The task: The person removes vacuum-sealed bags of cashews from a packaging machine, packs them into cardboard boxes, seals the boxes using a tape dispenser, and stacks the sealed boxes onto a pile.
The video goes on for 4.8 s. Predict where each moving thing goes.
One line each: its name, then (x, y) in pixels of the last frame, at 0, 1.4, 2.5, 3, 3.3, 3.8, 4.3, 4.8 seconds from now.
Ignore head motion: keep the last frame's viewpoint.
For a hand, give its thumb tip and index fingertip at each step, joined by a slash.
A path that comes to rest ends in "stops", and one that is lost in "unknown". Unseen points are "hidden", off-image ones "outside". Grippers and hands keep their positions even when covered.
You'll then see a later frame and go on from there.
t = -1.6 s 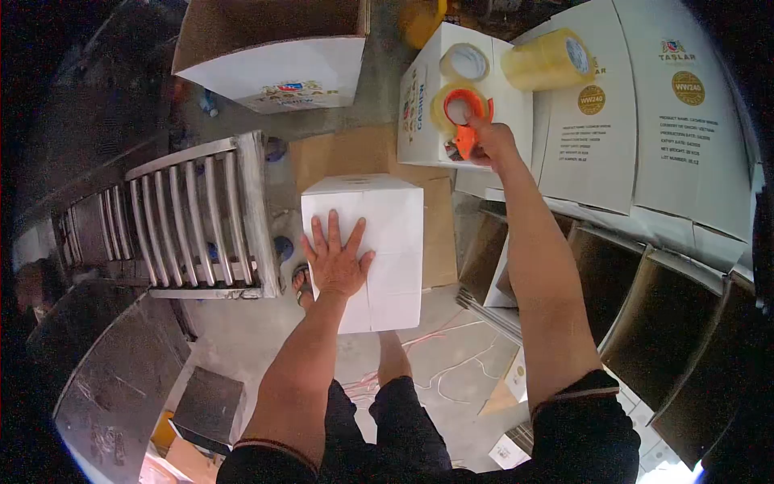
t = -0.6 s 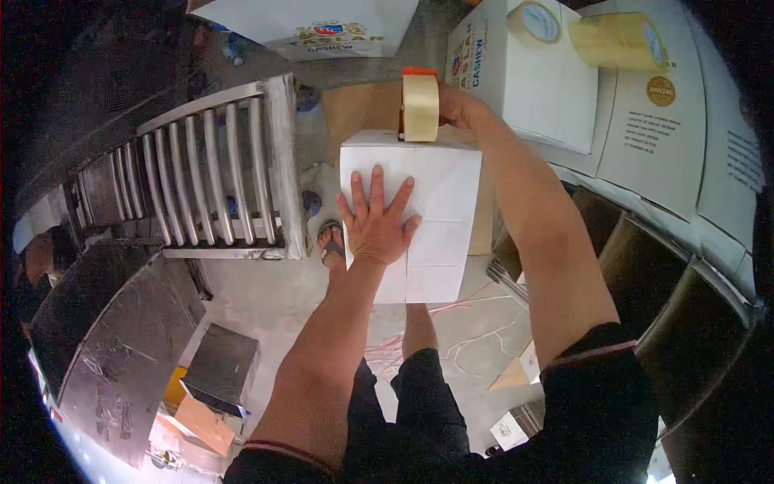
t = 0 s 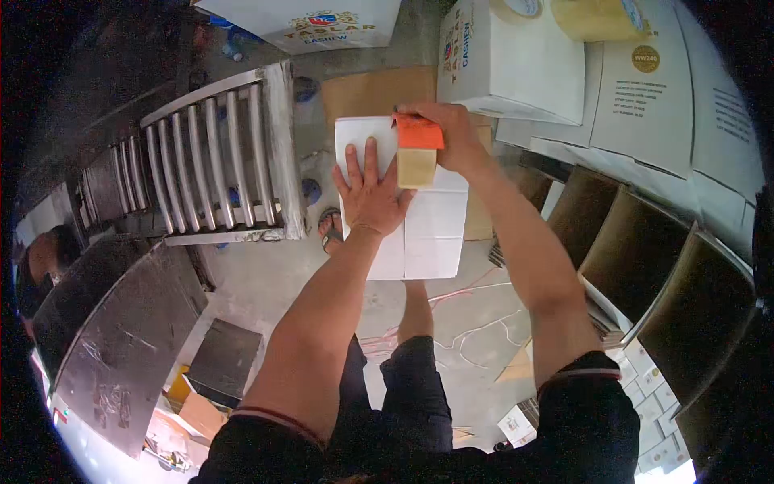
orange tape dispenser: (417, 148) (405, 335) (434, 306) (555, 97) (547, 59) stops
white cashew box: (403, 200) (403, 224) (413, 202) (417, 187) (416, 182) (408, 195) (415, 229) (400, 254)
left hand: (412, 189)/(395, 151) (379, 281)/(376, 254) (442, 128)/(410, 112) (441, 126)/(413, 106) (443, 123)/(413, 103) (442, 126)/(420, 109) (442, 187)/(424, 163) (411, 178)/(407, 160)
right hand: (407, 134)/(404, 111) (404, 320)/(400, 307) (435, 298)/(432, 288) (547, 101)/(546, 100) (554, 67)/(547, 85) (450, 283)/(427, 280) (439, 296)/(424, 278) (431, 324)/(421, 303)

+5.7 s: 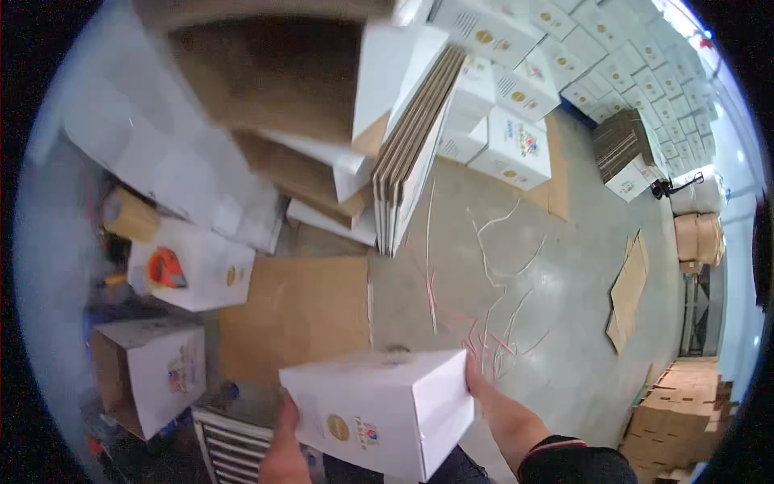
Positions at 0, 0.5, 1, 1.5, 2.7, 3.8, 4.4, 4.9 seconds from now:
white cashew box: (381, 409) (437, 398) (530, 346) (604, 266) (551, 144) (535, 139) (527, 121) (522, 122)
left hand: (284, 386)/(293, 388) (337, 364)/(328, 369) (500, 263)/(465, 273) (581, 172)/(556, 180) (525, 82)/(507, 91) (528, 129)/(509, 125) (531, 113)/(515, 94) (532, 115)/(517, 93)

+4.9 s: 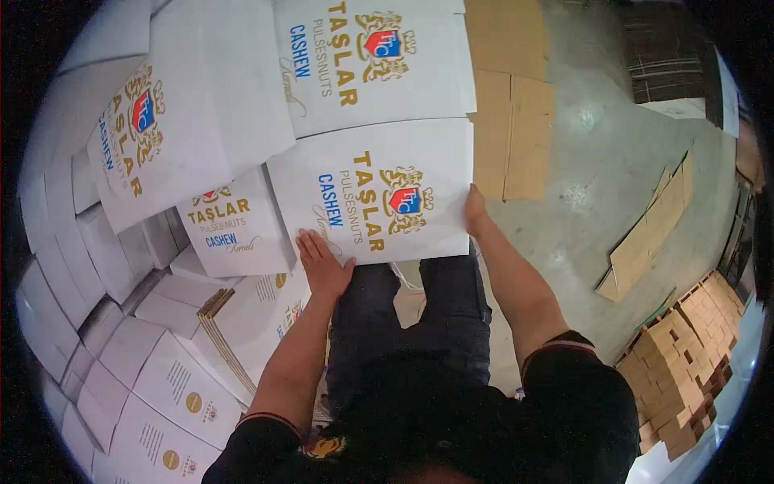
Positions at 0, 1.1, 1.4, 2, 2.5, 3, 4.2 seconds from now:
white cashew box: (375, 194) (358, 205) stops
left hand: (350, 258)/(310, 232) (358, 377)/(352, 370) (338, 370)/(334, 363) (333, 389)/(335, 386) (321, 389)/(326, 380) (309, 380)/(316, 376) (297, 391)/(300, 383)
right hand: (471, 184)/(457, 189) (495, 218)/(497, 210) (478, 256)/(476, 252) (235, 324)/(233, 303) (174, 245)/(170, 234) (179, 239)/(177, 229) (335, 238)/(334, 229)

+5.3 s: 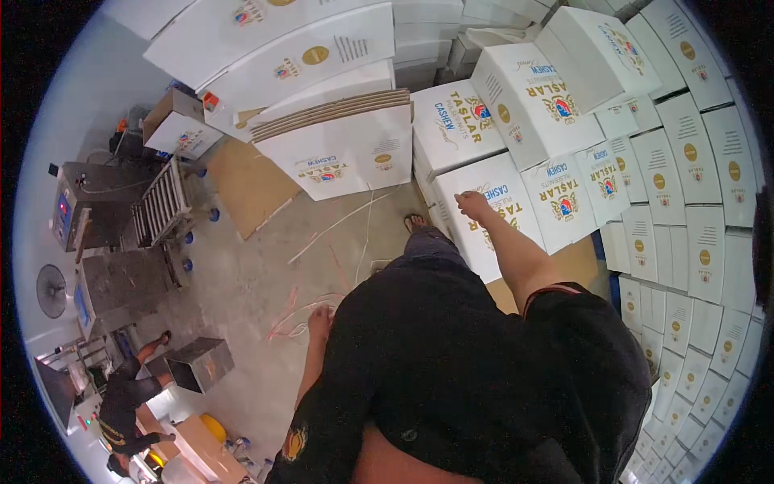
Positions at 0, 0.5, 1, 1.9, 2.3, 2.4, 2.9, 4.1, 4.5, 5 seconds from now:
white folding cardboard carton: (342, 155) (342, 155) (342, 155) (342, 155) (329, 157) (329, 155) (289, 176) (212, 301) (215, 299) (185, 214)
left hand: (331, 311)/(327, 310) (320, 244)/(319, 246) (331, 315)/(331, 312) (281, 328)/(280, 328) (259, 319)/(260, 321) (243, 304)/(249, 307) (254, 294)/(253, 289) (168, 303)/(170, 302) (168, 325)/(171, 330) (141, 247)/(143, 253)
right hand: (453, 197)/(458, 202) (463, 174)/(462, 176) (369, 148)/(373, 150) (312, 149)/(324, 137) (308, 143)/(318, 120) (310, 146)/(318, 121) (231, 162)/(234, 147) (173, 278)/(172, 272) (164, 249)/(166, 243) (168, 192)/(175, 188)

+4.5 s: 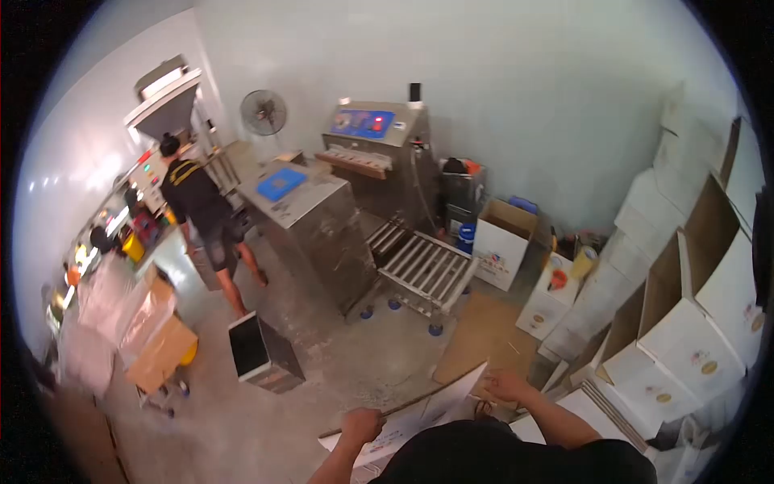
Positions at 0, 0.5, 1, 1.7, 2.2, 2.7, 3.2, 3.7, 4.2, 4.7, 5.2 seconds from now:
white folding cardboard carton: (405, 423) (469, 340) (493, 314) (493, 333) (493, 335) (484, 337) (486, 339) (478, 344) (474, 336) stops
left hand: (384, 421)/(375, 421) (456, 338)/(445, 338) (487, 319)/(481, 317) (519, 290)/(510, 286) (493, 292)/(495, 287) (469, 311)/(471, 307) (469, 311)/(466, 307) (504, 285)/(507, 263) (489, 321)/(502, 299) (484, 326)/(496, 304) (487, 295)/(496, 279)
right hand: (483, 388)/(483, 380) (520, 341)/(519, 341) (520, 311)/(518, 315) (495, 312)/(500, 319) (525, 317)/(524, 323) (530, 300)/(533, 304) (482, 337)/(492, 325) (489, 323)/(493, 331) (496, 325)/(498, 323) (524, 322)/(527, 321) (494, 315)/(511, 311)

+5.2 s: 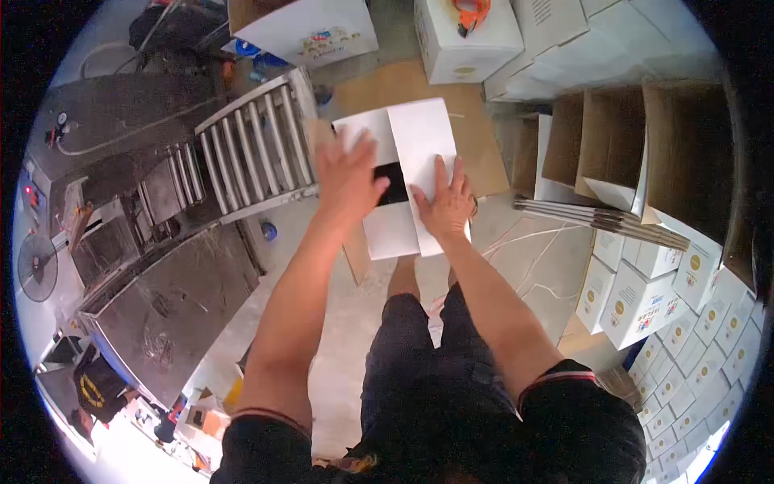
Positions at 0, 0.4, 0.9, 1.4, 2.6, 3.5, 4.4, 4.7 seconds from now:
orange tape dispenser: (470, 12) (470, 12) (470, 12) (470, 12) (471, 16) (397, 72) (398, 136) (401, 145)
white folding cardboard carton: (399, 181) (402, 171) (405, 167) (405, 166) (403, 154) (403, 160) (403, 177) (404, 180)
left hand: (376, 183)/(365, 137) (381, 152)/(355, 124) (404, 168)/(386, 132) (407, 173)/(391, 136) (409, 173)/(387, 139) (409, 173)/(388, 137) (395, 245)/(378, 192) (394, 249)/(378, 199)
right hand: (416, 191)/(440, 159) (421, 179)/(449, 145) (421, 176)/(449, 143) (419, 174)/(449, 142) (473, 19)/(471, 27) (389, 70)/(389, 77) (395, 125)/(388, 107) (395, 137)/(388, 121)

